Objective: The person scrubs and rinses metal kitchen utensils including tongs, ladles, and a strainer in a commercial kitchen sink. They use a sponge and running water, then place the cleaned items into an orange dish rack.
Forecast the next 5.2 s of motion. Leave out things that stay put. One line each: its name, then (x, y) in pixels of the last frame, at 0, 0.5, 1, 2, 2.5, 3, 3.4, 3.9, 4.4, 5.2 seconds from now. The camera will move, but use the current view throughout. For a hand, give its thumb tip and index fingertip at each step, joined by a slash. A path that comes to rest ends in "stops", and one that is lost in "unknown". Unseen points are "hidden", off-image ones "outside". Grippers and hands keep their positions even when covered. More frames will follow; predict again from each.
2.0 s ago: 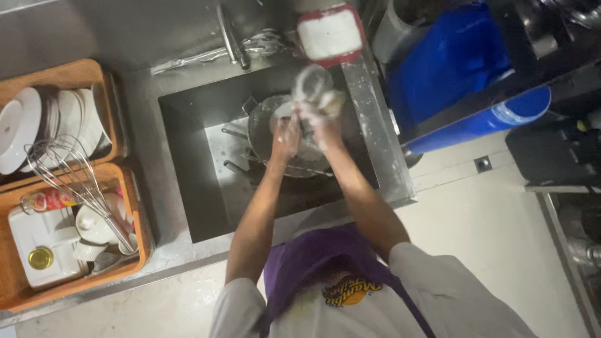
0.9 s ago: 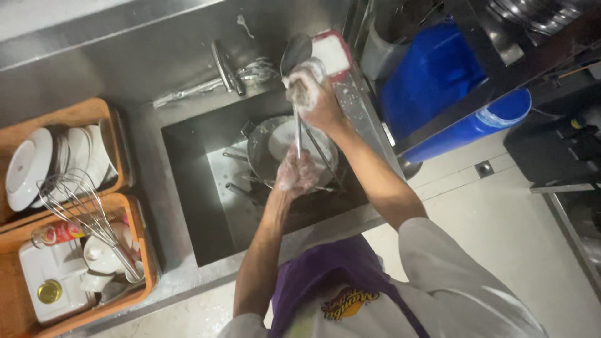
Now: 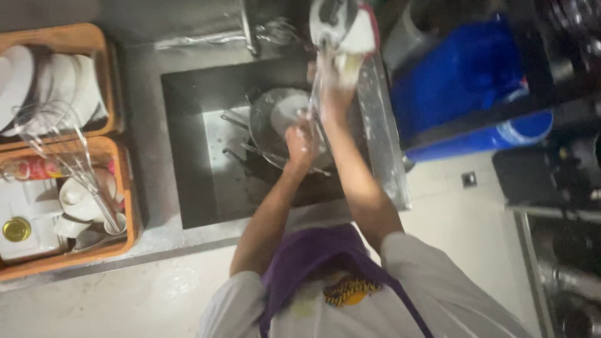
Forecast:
metal ladle: (322, 66) (306, 78) (331, 77) (229, 7) hidden hidden hidden (225, 9) stops
yellow soapy sponge: (346, 68) (331, 99) (357, 71) (304, 157) (318, 112) (331, 64) (343, 24) (343, 24) (341, 20) (322, 47)
long metal tongs: (306, 167) (306, 167) (306, 167) (306, 167) (306, 167) (317, 143) (292, 119) (287, 122) (269, 101) (304, 77)
left hand: (311, 119)/(312, 121) (294, 121)/(301, 144) (300, 111)/(307, 121) outside (269, 110)/(268, 106) (314, 171)/(312, 163) (305, 146)/(305, 143) (302, 140)/(304, 135) (264, 141)/(254, 143) (282, 124)/(271, 126)
right hand: (324, 58)/(334, 51) (299, 98)/(306, 89) (320, 65)/(316, 67) (293, 154)/(302, 146) unknown

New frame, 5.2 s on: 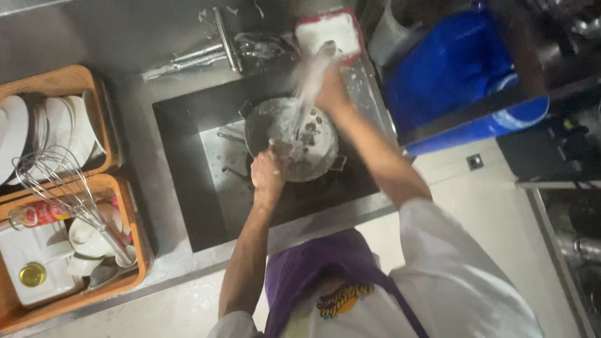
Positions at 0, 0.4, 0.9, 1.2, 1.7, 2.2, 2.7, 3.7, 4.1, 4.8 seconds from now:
yellow soapy sponge: (316, 73) (323, 63) (339, 36) (321, 68) (321, 68) (322, 68) (304, 91) (313, 47) (313, 74) (310, 89)
long metal tongs: (303, 105) (305, 98) (315, 100) (304, 101) (301, 110) (301, 126) (295, 109) (309, 100) (295, 107) (320, 72)
left hand: (287, 150)/(277, 153) (278, 149)/(274, 141) (303, 145)/(291, 136) (309, 118)/(302, 113) (309, 118)/(302, 120) (298, 126)/(299, 122) (306, 120)/(302, 117) (308, 123)/(294, 119) (292, 117)/(297, 115) (287, 156)/(290, 144)
right hand: (308, 73)/(306, 63) (305, 67)/(305, 64) (327, 43)/(332, 32) (305, 72)/(304, 68) (308, 61)/(309, 58) (306, 76)/(307, 70) (299, 73)/(297, 67) (328, 54)/(324, 25) (301, 69)/(304, 47) (303, 75)/(309, 63)

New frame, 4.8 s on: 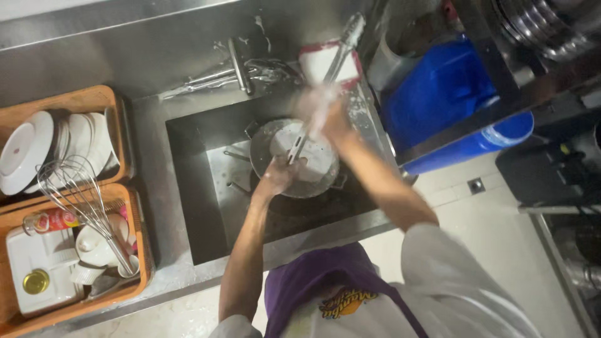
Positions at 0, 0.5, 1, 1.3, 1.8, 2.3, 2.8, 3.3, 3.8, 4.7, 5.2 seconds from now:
yellow soapy sponge: (316, 105) (305, 142) (340, 103) (339, 106) (326, 128) (342, 95) (321, 119) (331, 76) (342, 116) (297, 137) (315, 161)
long metal tongs: (325, 92) (329, 107) (317, 134) (311, 124) (307, 121) (317, 129) (299, 157) (302, 158) (311, 157) (297, 160) (290, 141)
left hand: (294, 170)/(297, 159) (287, 168)/(281, 161) (288, 178)/(284, 173) (295, 174)/(288, 178) (282, 172)/(292, 196) (306, 184)/(296, 179) (296, 194)/(292, 187) (303, 210)/(298, 208) (303, 206)/(298, 202) (284, 205)/(277, 205) (299, 180)/(297, 173)
right hand: (310, 92)/(316, 81) (307, 125)/(307, 116) (318, 118)/(323, 108) (318, 111)/(319, 106) (313, 123)/(334, 111) (317, 105)/(336, 93) (297, 131)/(302, 120) (319, 84)/(327, 72) (319, 124)/(323, 119) (297, 114)/(301, 111) (313, 162)/(315, 155)

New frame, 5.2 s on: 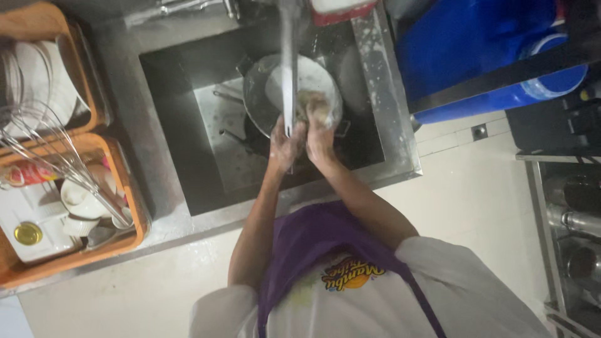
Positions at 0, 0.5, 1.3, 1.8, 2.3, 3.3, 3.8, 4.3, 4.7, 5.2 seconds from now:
yellow soapy sponge: (317, 105) (339, 89) (321, 88) (315, 82) (314, 76) (326, 53) (294, 107) (310, 90) (328, 70) (339, 50)
long metal tongs: (289, 80) (298, 73) (289, 119) (278, 112) (280, 112) (293, 78) (289, 54) (290, 84) (296, 62) (307, 77)
left hand: (299, 127)/(296, 119) (293, 141)/(294, 137) (281, 175)/(277, 172) (268, 174)/(264, 165) (269, 174)/(266, 167) (273, 141)/(271, 128) (278, 129)/(278, 117) (289, 128)/(298, 145) (283, 139)/(276, 129) (278, 153)/(273, 150)
right hand: (315, 106)/(318, 97) (311, 103)/(315, 86) (315, 86)/(315, 73) (309, 83)/(310, 68) (313, 75)/(315, 64) (307, 78)/(305, 70) (296, 93)/(297, 80) (299, 86)/(296, 81) (324, 66)/(331, 50) (340, 49)/(343, 35)

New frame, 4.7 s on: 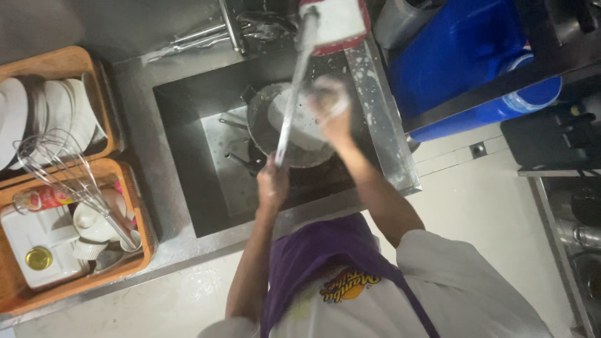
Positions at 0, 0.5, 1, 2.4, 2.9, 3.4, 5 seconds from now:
yellow soapy sponge: (325, 98) (334, 80) (344, 63) (328, 96) (303, 134) (308, 128) (296, 136)
long metal tongs: (295, 92) (305, 105) (304, 113) (304, 105) (291, 96) (281, 98) (294, 76)
left hand: (285, 162)/(278, 153) (280, 176)/(275, 173) (276, 178)/(270, 177) (281, 165)/(275, 167) (280, 164)/(279, 164) (280, 164)/(284, 170) (299, 162)/(296, 143)
right hand: (320, 94)/(327, 81) (335, 79)/(337, 67) (347, 61)/(348, 56) (308, 117)/(315, 101) (301, 131)/(312, 113) (307, 119)/(310, 109) (285, 130)/(293, 109)

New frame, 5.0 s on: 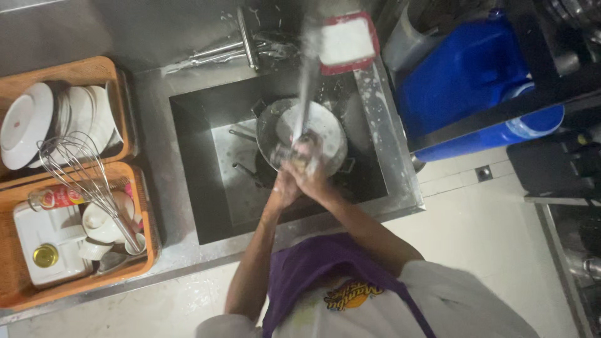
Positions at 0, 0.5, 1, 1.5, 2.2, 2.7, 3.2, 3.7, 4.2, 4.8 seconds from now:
yellow soapy sponge: (304, 152) (306, 155) (308, 146) (348, 87) (299, 157) (332, 37) stops
long metal tongs: (305, 94) (283, 93) (302, 91) (318, 118) (280, 108) (263, 146) (249, 128) (263, 107) (288, 121) (222, 104)
left hand: (305, 177)/(304, 159) (281, 163)/(303, 170) (295, 167)/(294, 156) (303, 172)/(296, 173) (289, 172)/(293, 161) (273, 192)/(274, 192) (269, 168)/(268, 169) (281, 109)/(280, 104) (272, 76)/(270, 72) (244, 93)/(245, 91)
right hand: (294, 145)/(303, 125) (288, 154)/(303, 133) (299, 138)/(307, 126) (331, 78)/(345, 69) (284, 156)/(291, 146) (307, 47)/(323, 37) (233, 88)/(239, 83) (236, 90)/(248, 87) (284, 133)/(291, 136) (232, 103)/(226, 99)

